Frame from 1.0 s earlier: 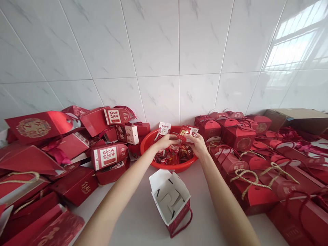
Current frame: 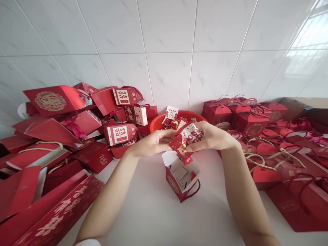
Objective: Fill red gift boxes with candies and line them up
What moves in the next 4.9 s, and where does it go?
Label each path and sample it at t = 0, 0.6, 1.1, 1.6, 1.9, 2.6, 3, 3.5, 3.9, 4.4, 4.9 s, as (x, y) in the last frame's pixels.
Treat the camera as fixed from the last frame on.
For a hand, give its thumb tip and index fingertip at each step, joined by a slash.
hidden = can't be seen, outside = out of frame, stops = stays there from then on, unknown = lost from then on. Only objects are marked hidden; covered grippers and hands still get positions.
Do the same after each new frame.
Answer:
white packet with red characters: (191, 135) (188, 135) (194, 132) (189, 139) (185, 134) (182, 143) (183, 125) (181, 125) (181, 128) (183, 135) (184, 177)
handful of red and gold wrapped candies: (180, 148) (180, 153) (183, 175) (183, 175) (183, 175) (183, 175) (183, 175) (183, 175) (183, 175) (183, 175) hidden
left hand: (178, 150)/(184, 140) (177, 145)/(175, 149) (181, 146)/(182, 143) (182, 138)/(185, 137) (183, 133)/(185, 132) (179, 141)/(178, 148) (180, 133)/(180, 140) unknown
right hand: (186, 152)/(179, 142) (183, 151)/(179, 144) (189, 128)/(188, 131) (184, 137)/(183, 136) (185, 123)/(192, 130) (190, 129)/(187, 128) (190, 127)/(184, 122) (188, 134)/(182, 124) (187, 135)/(182, 128) (186, 124)/(187, 129) (183, 157)/(177, 157)

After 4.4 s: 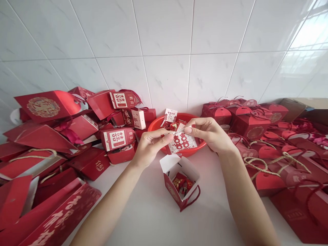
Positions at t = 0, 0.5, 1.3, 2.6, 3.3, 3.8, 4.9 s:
red gift box with cord handles: (181, 184) (181, 184) (183, 189) (186, 193) (178, 190) (174, 184) (172, 183)
white packet with red characters: (182, 141) (183, 185) (183, 185) hidden hidden hidden hidden
left hand: (174, 135)/(177, 135) (173, 135)/(174, 132) (169, 193)/(172, 174) (186, 201)/(181, 191) (180, 183)/(174, 177) (170, 175)/(161, 173) (174, 165)/(171, 158)
right hand: (185, 130)/(185, 135) (182, 163)/(176, 163) (196, 167)/(194, 161) (187, 171)/(181, 175) (197, 163)/(196, 160) (193, 173)/(194, 173) (182, 165)/(177, 157)

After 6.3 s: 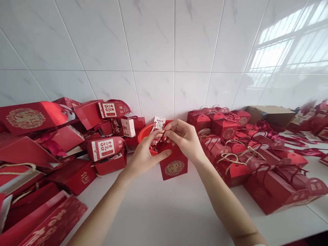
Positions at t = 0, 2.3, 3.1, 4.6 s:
red gift box with cord handles: (173, 161) (243, 127) stops
left hand: (171, 149)/(164, 130) (167, 149)/(165, 158) (167, 149)/(167, 156) unknown
right hand: (165, 131)/(167, 131) (238, 111)/(240, 110) (163, 138)/(166, 141) (164, 145)/(166, 146)

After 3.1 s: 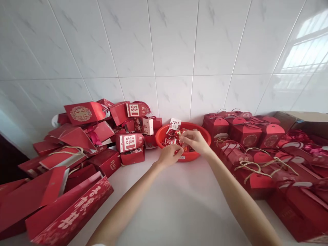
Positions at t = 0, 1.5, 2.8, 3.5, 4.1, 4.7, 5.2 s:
red gift box with gold emblem: (85, 113) hidden (189, 177) (191, 187) (189, 186) (185, 182) (189, 178)
right hand: (179, 137)/(181, 140) (179, 144)/(181, 145) (194, 171)/(190, 165) (184, 161)/(188, 169) (208, 178)/(202, 171) (203, 177)/(203, 178) (195, 174)/(197, 171)

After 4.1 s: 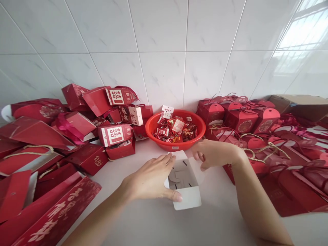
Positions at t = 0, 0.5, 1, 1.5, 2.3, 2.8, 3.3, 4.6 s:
red gift box with gold emblem: (183, 180) (179, 175) (182, 172) (183, 172) (182, 164) stops
left hand: (182, 200)/(176, 158) (175, 190)/(169, 153) (183, 185)/(176, 151) (185, 169)/(175, 152) (175, 146)/(184, 136) (172, 148)/(178, 142) (173, 147)/(176, 141) (183, 119)/(181, 116)
right hand: (202, 169)/(196, 162) (197, 168)/(198, 168) (188, 165)/(191, 162) (190, 153)/(192, 151) (184, 123)/(184, 123) (183, 122)/(183, 123) (182, 122)/(183, 124) (180, 125)/(180, 120)

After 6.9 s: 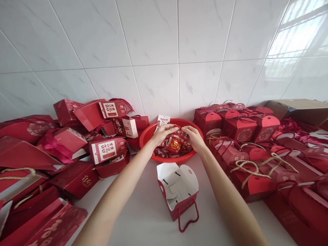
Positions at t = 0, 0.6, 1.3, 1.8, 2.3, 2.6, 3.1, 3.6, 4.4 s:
red gift box with gold emblem: (178, 191) (178, 191) (178, 191) (178, 191) (178, 191) (178, 191) (178, 191) (178, 191) (177, 203)
red packet with yellow print: (175, 144) (174, 146) (162, 141) (167, 145) (174, 147) (170, 153) (178, 167) (171, 195) (171, 195)
small red wrapped candies: hidden (185, 135) (176, 166) (173, 193) (173, 193) (173, 193) (173, 193) hidden hidden
left hand: (179, 130)/(178, 128) (179, 143)/(172, 141) (163, 142)/(163, 136) (166, 146)/(167, 145) (169, 155)/(174, 136) (171, 151)/(178, 141) (166, 155)/(170, 147) (163, 176)/(162, 175) (159, 207)/(169, 192)
right hand: (180, 128)/(182, 130) (180, 130)/(182, 129) (174, 180)/(169, 172) (174, 150)/(176, 153) (173, 147)/(179, 138) (179, 149)/(181, 146) (178, 162)/(173, 156) (180, 171)/(177, 171) (190, 195)/(187, 175)

